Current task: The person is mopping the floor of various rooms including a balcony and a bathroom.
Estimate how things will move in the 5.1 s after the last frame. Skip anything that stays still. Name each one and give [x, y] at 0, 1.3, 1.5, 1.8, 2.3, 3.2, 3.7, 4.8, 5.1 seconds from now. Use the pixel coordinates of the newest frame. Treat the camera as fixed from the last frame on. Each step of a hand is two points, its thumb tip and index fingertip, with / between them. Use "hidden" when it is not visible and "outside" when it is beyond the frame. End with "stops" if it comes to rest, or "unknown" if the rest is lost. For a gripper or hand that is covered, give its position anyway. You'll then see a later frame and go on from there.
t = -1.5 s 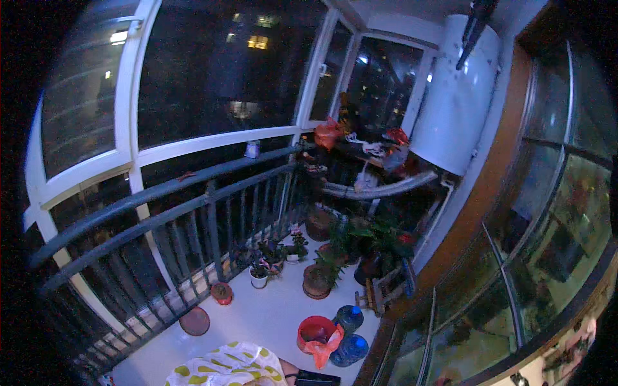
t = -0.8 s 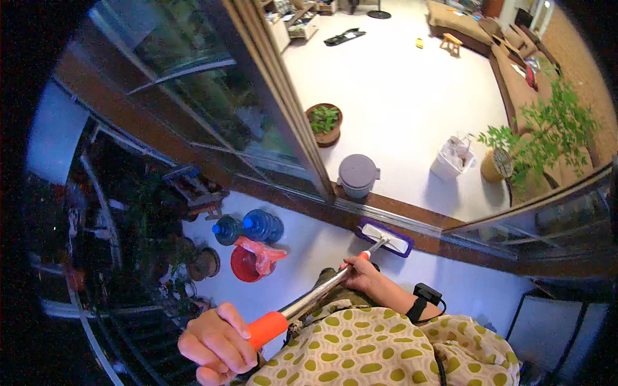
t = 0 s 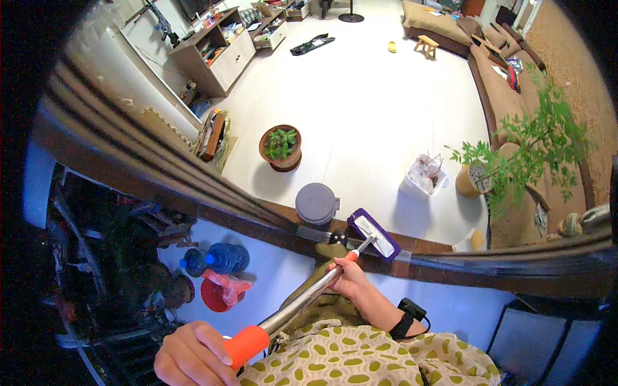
flat mop with purple head and orange grip: [333, 275] [394, 45] [392, 41] [382, 20] outside outside outside outside outside
right hand: [335, 258]/[335, 261] [394, 84]/[396, 84] [398, 75]/[401, 74] [398, 56]/[400, 55] [388, 31]/[389, 30] outside outside outside outside

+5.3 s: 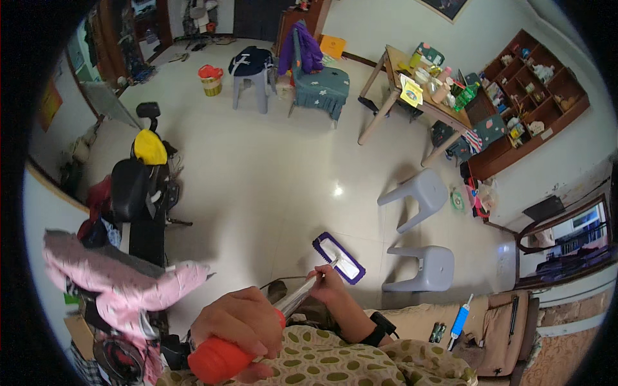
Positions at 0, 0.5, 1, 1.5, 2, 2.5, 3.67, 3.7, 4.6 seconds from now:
flat mop with purple head and orange grip: [307, 288] [310, 142] [303, 89] [353, 94] [392, 113] [415, 120] [391, 134] [386, 135] [339, 102]
left hand: [282, 376]/[262, 348] [249, 102]/[249, 92] [265, 30]/[257, 29] [323, 57]/[329, 56] [374, 92]/[371, 92] [405, 113]/[400, 115] [381, 123]/[382, 133] [378, 124]/[378, 135] [325, 86]/[319, 97]
right hand: [316, 268]/[321, 271] [305, 172]/[308, 175] [302, 124]/[303, 128] [351, 117]/[351, 120] [373, 117]/[374, 120] [400, 126]/[401, 128] [370, 151]/[371, 153] [366, 154]/[367, 158] [327, 122]/[331, 124]

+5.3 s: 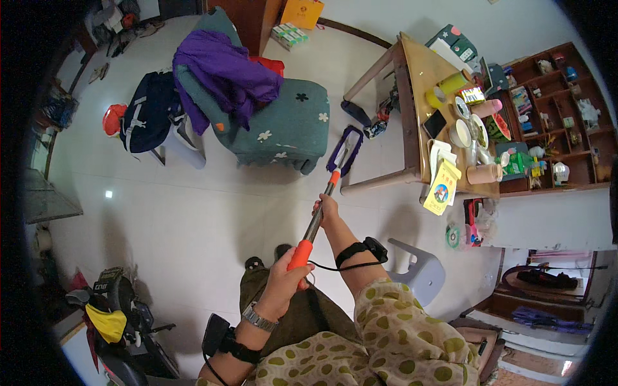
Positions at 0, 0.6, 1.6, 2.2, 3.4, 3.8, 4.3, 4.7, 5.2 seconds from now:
flat mop with purple head and orange grip: [328, 191] [364, 152] [345, 135] [339, 153] [358, 169] [327, 168] [288, 220] [270, 251] [318, 208]
left hand: [311, 268]/[306, 249] [355, 199]/[348, 184] [348, 214]/[341, 198] [326, 230]/[329, 232] [350, 185]/[353, 184] [304, 238]/[308, 230] [230, 328]/[238, 307] [220, 342]/[223, 310] [310, 275]/[313, 280]
right hand: [322, 194]/[322, 198] [360, 161]/[359, 165] [330, 155]/[335, 156] [326, 178]/[336, 162] [365, 162]/[367, 164] [320, 184]/[324, 182] [276, 233]/[281, 232] [273, 228]/[274, 229] [315, 189]/[315, 194]

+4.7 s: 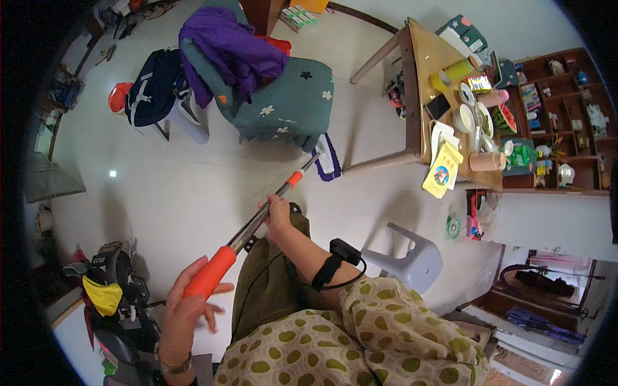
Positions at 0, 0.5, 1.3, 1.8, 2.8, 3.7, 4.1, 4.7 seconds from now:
flat mop with purple head and orange grip: [263, 214] [315, 175] [318, 214] [238, 325] [229, 265] [163, 304] [203, 333] [198, 346]
left hand: [199, 296]/[208, 265] [297, 232]/[300, 238] [292, 319]/[309, 321] outside [202, 350]/[214, 354] outside outside outside
right hand: [270, 195]/[271, 197] [315, 161]/[315, 166] [309, 195]/[311, 196] [249, 282]/[252, 284] [249, 222]/[251, 226] [170, 277]/[174, 277] [206, 311]/[208, 312] [215, 311]/[218, 311]

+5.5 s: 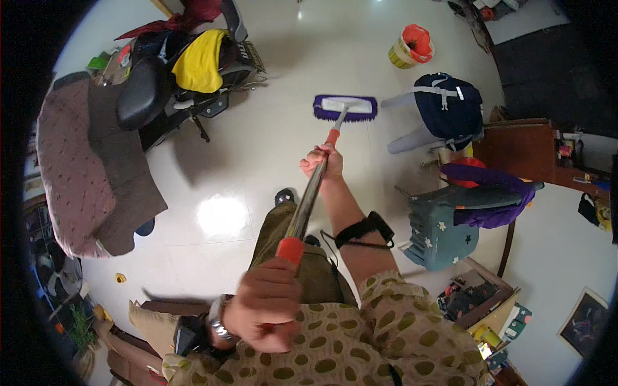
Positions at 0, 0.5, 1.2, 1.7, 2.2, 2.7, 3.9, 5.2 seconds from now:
flat mop with purple head and orange grip: [321, 169] [357, 57] outside outside outside outside hidden hidden
left hand: [292, 319]/[277, 317] [366, 141]/[358, 128] outside outside outside unknown
right hand: [321, 145]/[322, 150] [338, 84]/[338, 90] outside outside outside outside outside unknown

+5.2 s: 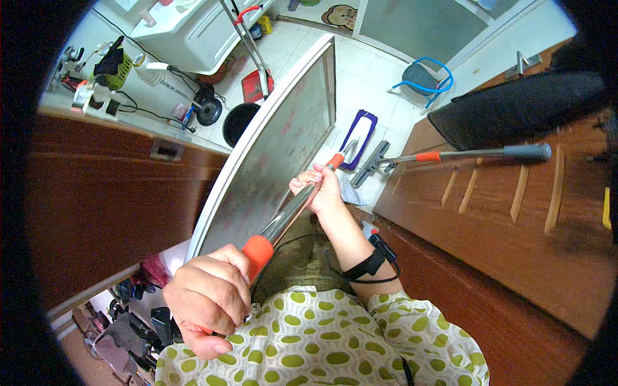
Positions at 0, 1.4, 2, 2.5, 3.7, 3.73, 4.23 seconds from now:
flat mop with purple head and orange grip: [309, 191] [371, 11] outside outside outside outside outside
left hand: [235, 350]/[227, 332] outside outside outside outside outside outside
right hand: [317, 165]/[323, 178] [358, 37]/[362, 38] [329, 5]/[335, 3] outside outside outside outside

